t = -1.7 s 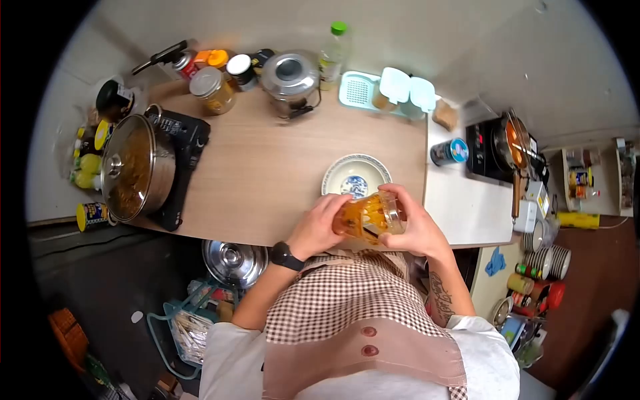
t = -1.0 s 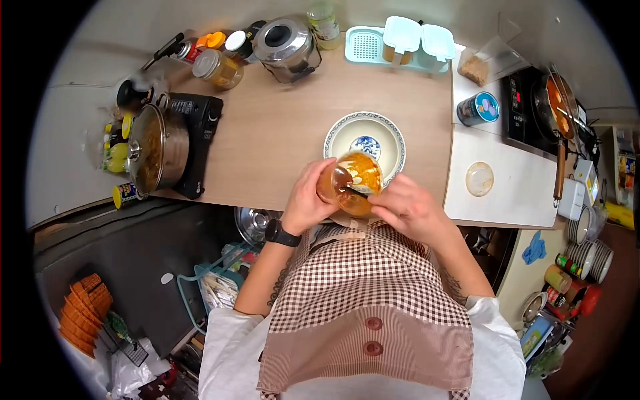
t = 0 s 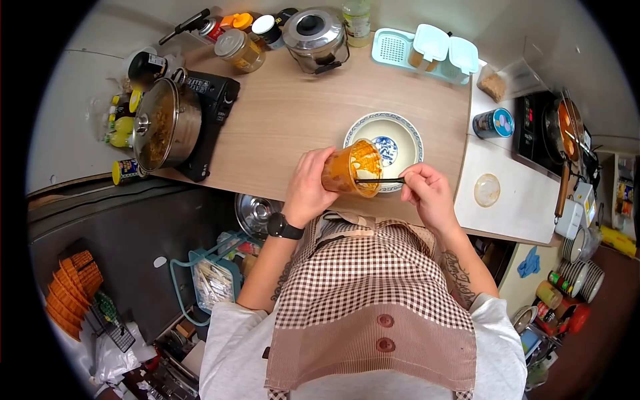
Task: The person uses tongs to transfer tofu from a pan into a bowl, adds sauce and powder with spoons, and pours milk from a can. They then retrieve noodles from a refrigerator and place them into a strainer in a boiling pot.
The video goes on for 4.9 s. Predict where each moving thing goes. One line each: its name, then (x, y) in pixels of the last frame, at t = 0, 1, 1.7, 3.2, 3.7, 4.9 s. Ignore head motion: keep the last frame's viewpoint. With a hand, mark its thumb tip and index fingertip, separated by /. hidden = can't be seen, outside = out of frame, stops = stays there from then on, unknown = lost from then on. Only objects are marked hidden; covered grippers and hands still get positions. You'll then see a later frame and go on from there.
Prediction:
clear plastic cup of orange sauce: (352, 170) (336, 169) (367, 181) (407, 69) (398, 33) (398, 33)
round clear plastic cup lid: (486, 190) (486, 190) (486, 190) (409, 65) (400, 26) (400, 26)
small black spoon: (380, 181) (413, 148) (381, 191) hidden hidden hidden
mint-lidded box of yellow powder: (428, 47) (428, 47) (428, 47) (428, 47) (428, 47) (363, 159)
left hand: (337, 185)/(333, 148) (329, 188)/(318, 153) (349, 196)/(351, 160) (412, 93)/(392, 61) (434, 61)/(427, 69) (345, 195)/(349, 184)
right hand: (408, 174)/(402, 179) (444, 159)/(440, 160) (431, 187)/(436, 179) (436, 101)/(463, 60) (466, 170)/(476, 144) (394, 167)/(392, 162)

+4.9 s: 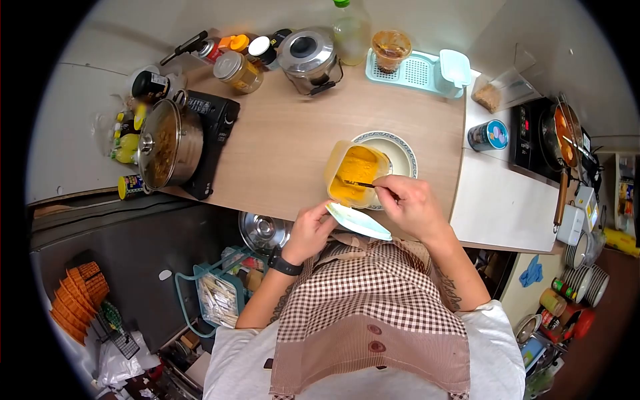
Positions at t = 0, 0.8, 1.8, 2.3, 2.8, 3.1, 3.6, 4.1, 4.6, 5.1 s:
mint-lidded box of yellow powder: (355, 180) (335, 163) (425, 58) stops
small metal seasoning spoon: (361, 184) (406, 166) hidden hidden hidden hidden hidden hidden hidden hidden
blue can: (488, 136) (488, 136) (484, 138) (419, 169) (422, 170) (428, 177) (486, 164) (500, 134) stops
left hand: (337, 215)/(342, 205) (324, 194)/(327, 192) (413, 73)/(413, 80) (305, 168)/(314, 165) (296, 198)/(304, 194) (306, 194)/(313, 191) (332, 186)/(333, 182) (432, 84)/(419, 59) (381, 163)/(377, 149) (352, 316)/(351, 313)
right hand: (382, 189)/(380, 184) (437, 175)/(433, 172) (474, 146)/(491, 126) (424, 183)/(414, 153) (422, 188)/(416, 155) (420, 198)/(427, 160) (477, 172)/(496, 157) (503, 168)/(525, 157) (465, 206)/(463, 200) (395, 250)/(392, 256)

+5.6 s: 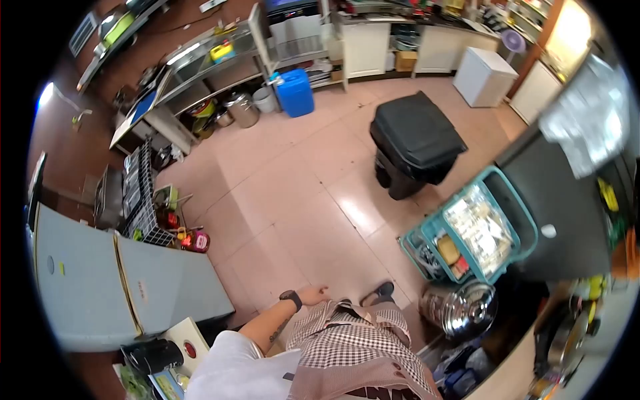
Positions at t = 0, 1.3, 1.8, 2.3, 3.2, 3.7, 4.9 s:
stainless steel refrigerator door: hidden hidden hidden (549, 57) (540, 59) (523, 56) (523, 56)
crumpled empty clear plastic bag: hidden hidden hidden hidden hidden (567, 78) (550, 123)
left hand: (331, 297)/(326, 289) (284, 74)/(284, 77) (349, 64)/(348, 67) (409, 49)/(408, 51) (500, 81)/(500, 85) (554, 70)/(558, 73) (540, 115)/(541, 119)
right hand: (412, 347)/(407, 351) (373, 91)/(373, 94) (418, 49)/(420, 53) (509, 71)/(519, 75) (500, 71)/(502, 75) (453, 68)/(452, 76) (422, 91)/(422, 95)

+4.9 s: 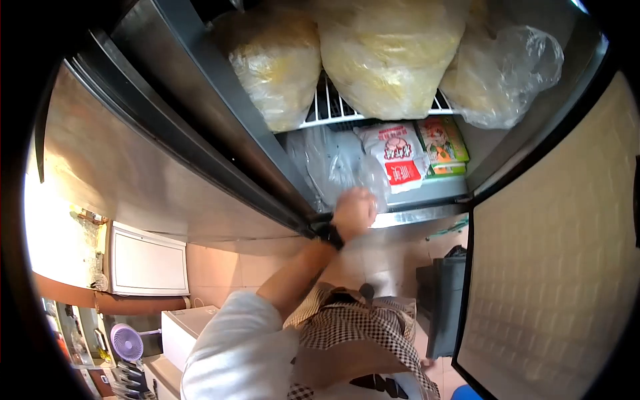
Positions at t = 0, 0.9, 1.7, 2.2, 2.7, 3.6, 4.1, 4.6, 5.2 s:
stainless steel refrigerator door: (550, 250) (550, 250) (550, 250) (550, 250) (550, 250) (550, 250) (549, 348) (261, 202) (261, 202)
crumpled empty clear plastic bag: (362, 183) (376, 243) (394, 247) (308, 248) (278, 293) (275, 358) (296, 383) (385, 386) (461, 372)
clear plastic noodle bag: hidden hidden hidden hidden hidden (430, 379) outside outside (527, 376)
bundle of yellow noodles: hidden hidden hidden hidden hidden (429, 381) outside outside (527, 378)
left hand: (373, 211)/(372, 206) (370, 291)/(392, 264) (368, 277)/(383, 247) (294, 249)/(291, 243) (273, 297)/(271, 294) (270, 355)/(268, 352) (293, 377)/(291, 374) (377, 383)/(377, 377) (452, 380)/(453, 368)
right hand: (433, 358)/(428, 354) (401, 236)/(405, 222) (407, 235)/(383, 227) (368, 234)/(362, 221) outside (448, 372)/(445, 365) outside/(442, 386) outside/(478, 395) (538, 365)/(536, 362)

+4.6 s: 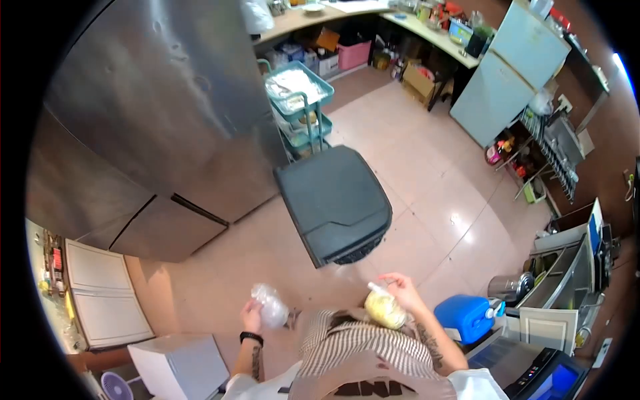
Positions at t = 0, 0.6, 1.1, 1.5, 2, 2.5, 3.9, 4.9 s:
crumpled empty clear plastic bag: (269, 306) (324, 251) (344, 280) (355, 228) (347, 170) hidden hidden hidden
clear plastic noodle bag: (385, 307) (462, 238) (445, 199) (441, 193) (451, 176) (518, 144) (575, 139) (575, 131)
bundle of yellow noodles: (385, 309) (459, 243) (446, 203) (442, 195) (452, 181) (512, 156) (572, 143) (574, 136)
left hand: (261, 305)/(260, 299) (318, 264)/(314, 252) (335, 299)/(331, 297) (352, 249)/(350, 245) (400, 205)/(399, 206) (515, 143)/(516, 139) (574, 125)/(576, 130) (575, 124)/(573, 123)
right hand: (388, 288)/(379, 277) (466, 219)/(460, 217) (441, 184)/(438, 187) (436, 178)/(433, 182) (453, 160)/(449, 160) (525, 142)/(522, 140) (577, 151)/(575, 150) (577, 136)/(574, 135)

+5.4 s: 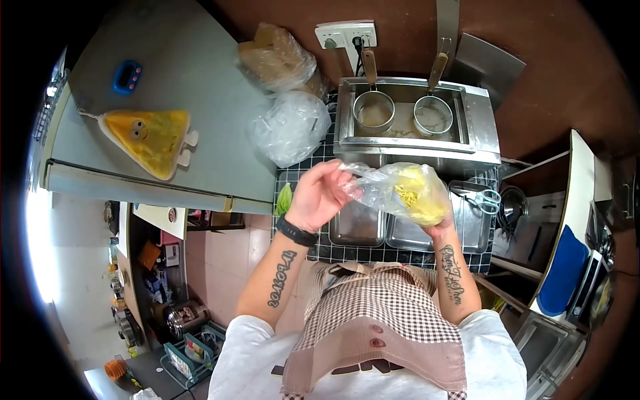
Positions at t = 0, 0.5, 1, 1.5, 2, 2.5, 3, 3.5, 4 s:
clear plastic noodle bag: (408, 193) (412, 224) (425, 188) (396, 126) (376, 143) (353, 213) (353, 196) hidden hidden
bundle of yellow noodles: (419, 195) (414, 225) (426, 186) (394, 115) (370, 115) stops
left hand: (336, 159)/(340, 171) (405, 198)/(415, 200) (407, 187)/(409, 176) (407, 168)/(404, 167) (330, 154)/(335, 155) (325, 197)/(325, 197) (343, 204)/(348, 185) (288, 129)/(285, 132) (291, 132)/(289, 131)
right hand: (435, 185)/(417, 177) (440, 209)/(398, 189) (445, 183)/(414, 155) (403, 106)/(397, 97) (396, 124)/(395, 114) (369, 208)/(363, 198) (355, 183)/(355, 179) (404, 251)/(408, 246) (380, 255)/(375, 243)

